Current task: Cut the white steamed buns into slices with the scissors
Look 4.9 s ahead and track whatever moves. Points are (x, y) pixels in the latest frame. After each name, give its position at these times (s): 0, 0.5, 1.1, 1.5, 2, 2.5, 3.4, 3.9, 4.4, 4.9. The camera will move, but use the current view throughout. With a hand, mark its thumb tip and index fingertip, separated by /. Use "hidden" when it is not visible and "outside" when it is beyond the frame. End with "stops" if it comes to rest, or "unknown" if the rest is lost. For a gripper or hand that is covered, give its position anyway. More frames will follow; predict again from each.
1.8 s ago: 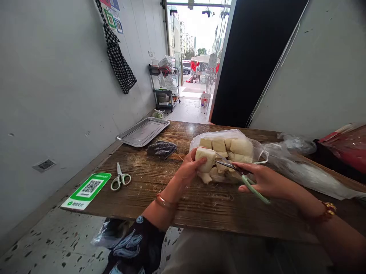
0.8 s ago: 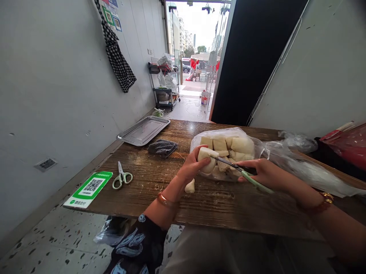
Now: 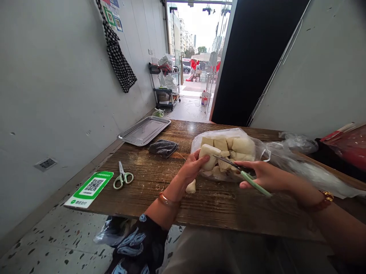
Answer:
large green-handled scissors: (242, 174) (241, 172) (240, 172) (241, 174) (235, 171) (232, 169) (241, 166) (242, 173) stops
left hand: (210, 157)/(212, 152) (214, 160)/(215, 155) (211, 158)/(214, 153) (211, 156)/(214, 154) (212, 157)/(214, 156) (211, 157)/(212, 154) (205, 151)/(205, 147) (208, 155)/(206, 145) (210, 157)/(207, 146) (210, 156)/(209, 147)
right hand: (238, 186)/(230, 164) (236, 186)/(228, 161) (234, 179)/(228, 169) (234, 185)/(228, 165) (228, 177)/(224, 167) (225, 178)/(222, 162) (235, 174)/(231, 161) (237, 188)/(231, 162) (235, 189)/(227, 164) (233, 179)/(230, 170)

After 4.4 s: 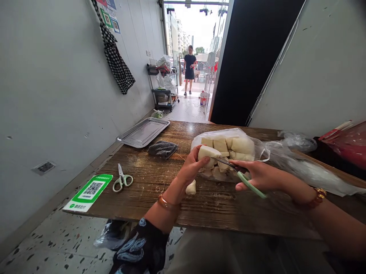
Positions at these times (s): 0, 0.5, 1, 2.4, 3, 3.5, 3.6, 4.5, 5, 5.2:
large green-handled scissors: (240, 174) (241, 173) (243, 173) (240, 172) (235, 171) (235, 172) (231, 171) (241, 165) (245, 173) (243, 175)
left hand: (210, 158)/(207, 147) (210, 157)/(209, 148) (210, 159)/(213, 155) (208, 156)/(213, 154) (211, 158)/(213, 158) (210, 156)/(213, 155) (211, 158)/(213, 158) (198, 148)/(203, 149) (204, 153)/(204, 146) (205, 154)/(205, 145)
right hand: (235, 189)/(227, 164) (234, 180)/(230, 171) (237, 182)/(232, 167) (234, 180)/(229, 167) (227, 180)/(223, 165) (228, 183)/(221, 167) (225, 180)/(219, 166) (232, 168)/(229, 164) (238, 184)/(234, 163) (237, 188)/(231, 163)

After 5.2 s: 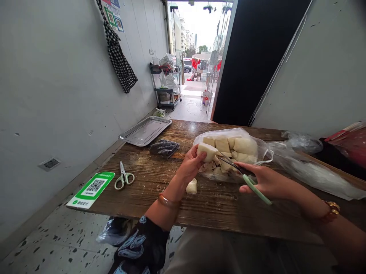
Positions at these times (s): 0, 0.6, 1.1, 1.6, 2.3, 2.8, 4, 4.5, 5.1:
large green-handled scissors: (245, 176) (240, 175) (241, 173) (241, 175) (240, 171) stops
left hand: (207, 153)/(207, 145) (209, 155)/(208, 145) (209, 155)/(209, 146) (209, 154)/(208, 146) (204, 150)/(207, 146) (208, 153)/(211, 152) (209, 154)/(210, 149) stops
right hand: (239, 189)/(233, 163) (233, 187)/(229, 164) (234, 182)/(228, 170) (234, 188)/(227, 166) (232, 177)/(228, 172) (232, 179)/(230, 169) (232, 186)/(227, 167) (234, 186)/(228, 161) (233, 183)/(228, 162)

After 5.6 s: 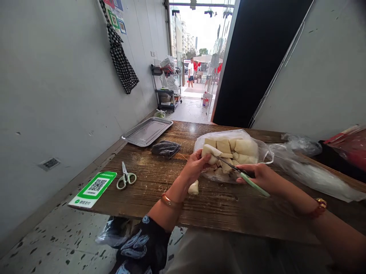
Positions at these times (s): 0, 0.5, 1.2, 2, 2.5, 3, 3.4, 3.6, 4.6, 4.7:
large green-handled scissors: (242, 174) (242, 175) (241, 175) (239, 178) (238, 175) (236, 173) (234, 172) (233, 170) (244, 178) (242, 177)
white steamed bun: (211, 154) (212, 154) (212, 155) (214, 158) (214, 159) (216, 158) (215, 159) (213, 162) (207, 150) (208, 150)
left hand: (211, 155)/(212, 152) (212, 156)/(215, 155) (214, 157)/(215, 156) (217, 158)/(216, 161) (215, 158)/(215, 161) (215, 156)/(215, 162) (214, 157)/(212, 162) (215, 158)/(213, 162) (207, 152)/(207, 147) (208, 153)/(207, 147)
right hand: (235, 179)/(232, 171) (235, 186)/(229, 168) (234, 181)/(229, 171) (231, 187)/(225, 170) (230, 181)/(226, 173) unknown

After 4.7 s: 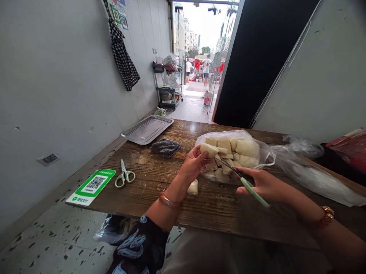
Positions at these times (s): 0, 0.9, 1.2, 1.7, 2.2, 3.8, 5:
white steamed bun: (209, 150) (211, 153) (213, 151) (212, 152) (212, 153) (215, 156) (217, 158)
left hand: (209, 153)/(208, 147) (214, 157)/(209, 148) (213, 155)/(212, 152) (213, 156)/(214, 157) (213, 156)/(213, 157) (216, 158)/(215, 160) (217, 159)/(216, 160)
right hand: (236, 190)/(230, 168) (234, 185)/(229, 177) (235, 181)/(231, 172) (235, 187)/(229, 170) (231, 185)/(224, 174) unknown

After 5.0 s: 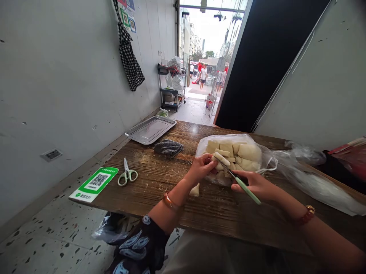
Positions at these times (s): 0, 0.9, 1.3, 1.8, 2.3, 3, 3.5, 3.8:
large green-handled scissors: hidden (234, 172) (234, 167) (248, 180) (266, 203) (273, 206) (273, 207) (269, 207)
white steamed bun: (220, 160) (211, 157) (208, 153) (208, 155) (212, 157) (223, 150) (216, 156) (216, 156)
left hand: (220, 161)/(218, 162) (214, 158)/(210, 157) (212, 154)/(208, 152) (208, 156)/(208, 152) (202, 160)/(205, 150) (215, 155)/(213, 147) (203, 159)/(201, 156) (199, 205)/(203, 186)

